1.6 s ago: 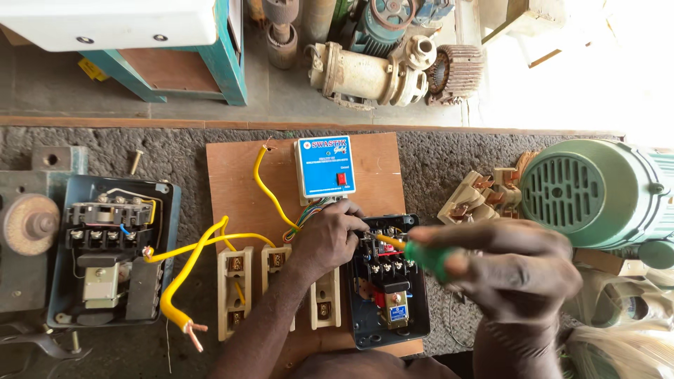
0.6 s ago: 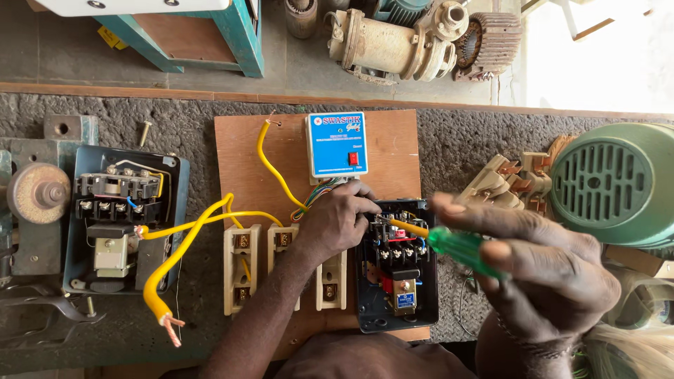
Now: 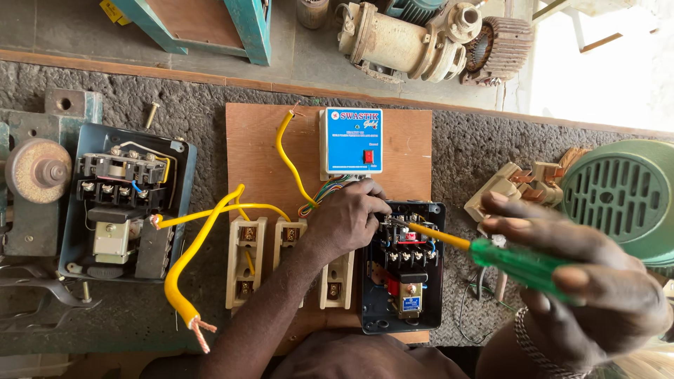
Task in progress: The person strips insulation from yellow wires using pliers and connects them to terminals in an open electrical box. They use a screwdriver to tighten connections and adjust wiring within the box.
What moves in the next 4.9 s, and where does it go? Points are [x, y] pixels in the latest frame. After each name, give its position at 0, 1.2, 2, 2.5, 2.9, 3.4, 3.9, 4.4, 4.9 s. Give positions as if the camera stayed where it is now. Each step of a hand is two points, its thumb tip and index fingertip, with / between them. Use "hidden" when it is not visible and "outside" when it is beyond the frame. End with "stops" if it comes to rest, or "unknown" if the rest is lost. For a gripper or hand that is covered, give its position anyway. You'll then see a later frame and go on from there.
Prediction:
green-handled screwdriver with yellow shaft: [476, 249] [475, 238] [489, 155] [460, 181] [443, 194] [460, 204] stops
short yellow wire with stripped end: [289, 163] [289, 163] [289, 163] [289, 163] [267, 177] [355, 185] [375, 177] [359, 183] [319, 201]
bundle of thin multicoloured wires: [326, 189] [326, 189] [326, 189] [326, 189] [326, 189] [326, 189] [326, 189] [326, 189] [300, 177]
left hand: [376, 220]/[385, 215] [375, 220]/[385, 215] [370, 223]/[384, 217] [366, 224]/[375, 221] [305, 204]/[309, 194] [335, 181]/[348, 162] [355, 176]/[344, 171] [330, 168]/[326, 172] [296, 183]/[289, 175]
right hand: [531, 302]/[569, 278] [545, 271]/[570, 243] [513, 120]/[564, 86] [450, 136]/[465, 102] [433, 160]/[435, 141] [438, 145]/[421, 123] [386, 171]/[378, 166] [386, 180]/[386, 177] [412, 168]/[422, 150]

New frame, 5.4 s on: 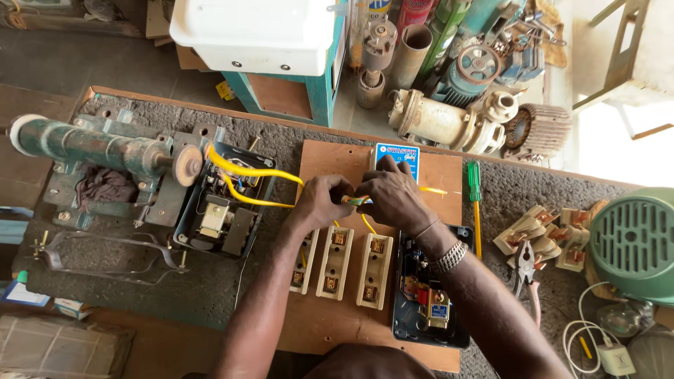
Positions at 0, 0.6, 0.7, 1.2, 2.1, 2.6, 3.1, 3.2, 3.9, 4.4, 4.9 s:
bundle of thin multicoloured wires: [356, 200] [359, 196] [357, 192] [349, 186] [354, 189] [346, 198] [360, 202] stops
small green rubber band: hidden hidden hidden hidden [350, 191] [338, 228] hidden hidden hidden hidden hidden
left hand: [353, 204]/[351, 191] [360, 189]/[361, 187] [358, 186]/[355, 183] [341, 176]/[347, 177] [352, 195]/[343, 193] [336, 229]/[336, 234] [396, 271]/[405, 272] [390, 278]/[403, 274] [400, 297]/[405, 295] outside outside
right hand: [361, 211]/[357, 200] [364, 197]/[363, 188] [362, 196]/[361, 186] [354, 191]/[353, 180] [354, 187]/[351, 182] [352, 200]/[348, 189] [427, 297]/[430, 281] [470, 363]/[477, 353] outside outside outside

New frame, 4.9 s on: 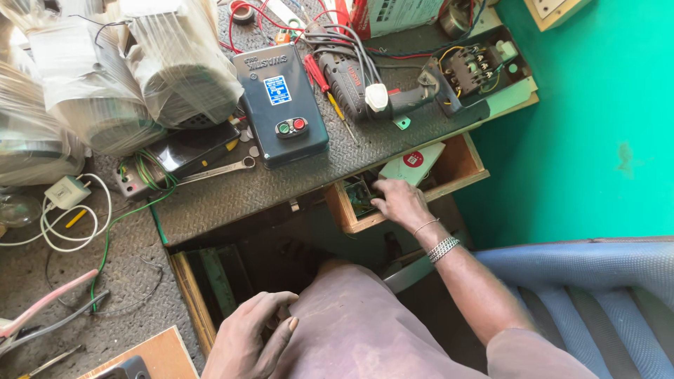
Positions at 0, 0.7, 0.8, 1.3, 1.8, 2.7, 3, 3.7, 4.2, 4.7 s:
left hand: [294, 321]/[293, 298] [281, 290]/[280, 275] [272, 292]/[274, 273] outside outside outside outside outside outside outside
right hand: [372, 198]/[376, 185] [302, 187]/[303, 188] [275, 205]/[278, 203] [259, 252]/[258, 248] outside outside outside outside outside outside

